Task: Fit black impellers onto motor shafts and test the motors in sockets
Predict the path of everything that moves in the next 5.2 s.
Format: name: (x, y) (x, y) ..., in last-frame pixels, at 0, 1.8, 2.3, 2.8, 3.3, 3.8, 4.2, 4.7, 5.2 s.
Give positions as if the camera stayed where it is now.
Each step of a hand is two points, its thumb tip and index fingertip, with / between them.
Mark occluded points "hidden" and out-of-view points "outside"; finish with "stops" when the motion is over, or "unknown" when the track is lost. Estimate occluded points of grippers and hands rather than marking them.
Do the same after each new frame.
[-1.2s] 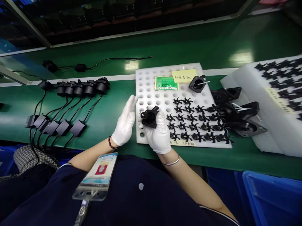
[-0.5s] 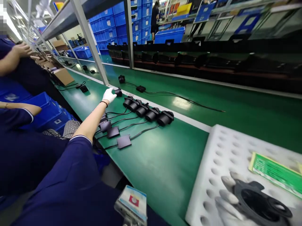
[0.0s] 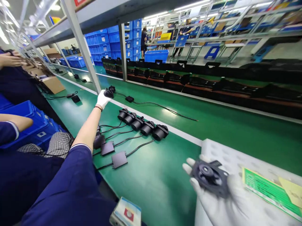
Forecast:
black pump motor with cable: hidden (235, 101) (200, 115) outside stops
black pump cover with shaft: (210, 177) (240, 96) (211, 116) (294, 171) stops
black impeller rotor: hidden hidden hidden outside outside (222, 209) (213, 225) outside outside
right hand: (222, 163)/(206, 157) outside outside unknown

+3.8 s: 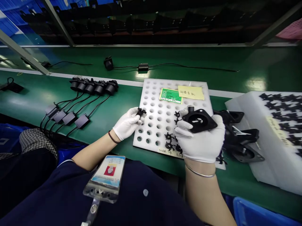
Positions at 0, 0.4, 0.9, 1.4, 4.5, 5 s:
black pump cover with shaft: (199, 121) (155, 121) hidden hidden hidden outside
black impeller rotor: (141, 112) (134, 121) (135, 125) (139, 124) hidden hidden
left hand: (142, 116)/(140, 109) (132, 110)/(131, 121) (130, 117)/(133, 122) (132, 122)/(135, 121) unknown
right hand: (210, 110)/(195, 109) (158, 123)/(159, 108) unknown

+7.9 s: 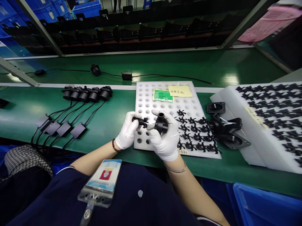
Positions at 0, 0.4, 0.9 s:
black pump cover with shaft: (161, 124) (164, 120) (153, 122)
black impeller rotor: (143, 122) (145, 122) (150, 121)
left hand: (139, 118)/(138, 118) (142, 125)/(143, 118) (149, 134)/(145, 108)
right hand: (149, 129)/(159, 112) (155, 124)/(158, 112) (160, 114)/(143, 116)

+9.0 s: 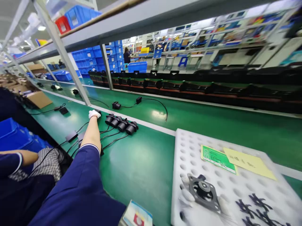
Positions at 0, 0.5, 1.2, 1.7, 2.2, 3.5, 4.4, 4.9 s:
black pump motor with cable: (97, 114) (89, 97) (207, 85) (198, 86) (194, 87) (171, 125) stops
black pump cover with shaft: (204, 191) (151, 185) (240, 80) (199, 82) (185, 83) (170, 123) stops
black pump cover with shaft: hidden hidden outside outside hidden hidden (260, 215) (232, 208)
black impeller rotor: hidden hidden hidden hidden hidden hidden (200, 187) (193, 190)
left hand: (104, 118)/(98, 111) (98, 97)/(92, 95) (182, 100)/(187, 81) outside (189, 91)/(173, 78) (236, 202)/(227, 202) (201, 183)/(192, 182) (195, 176)/(188, 187)
right hand: (214, 191)/(199, 176) (201, 154)/(185, 146) (236, 78)/(231, 57) (169, 109)/(169, 114) (268, 114)/(268, 114) outside (254, 212)/(257, 187) (209, 201)/(234, 192)

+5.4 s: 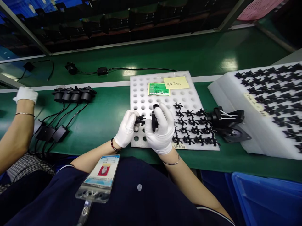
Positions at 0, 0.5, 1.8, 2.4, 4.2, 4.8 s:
black pump motor with cable: hidden (40, 94) (45, 94) outside (123, 62) (108, 65)
black pump cover with shaft: (155, 117) (151, 120) (139, 109) (31, 50) hidden (107, 63)
black impeller rotor: (141, 119) (143, 123) (150, 110) (73, 52) hidden hidden
left hand: (138, 111)/(138, 117) (147, 125)/(144, 120) (53, 94)/(43, 94) outside unknown
right hand: (147, 123)/(155, 107) (146, 127)/(149, 107) (147, 109)/(144, 105) (73, 24)/(71, 34) (178, 62)/(180, 58) (217, 111)/(217, 104)

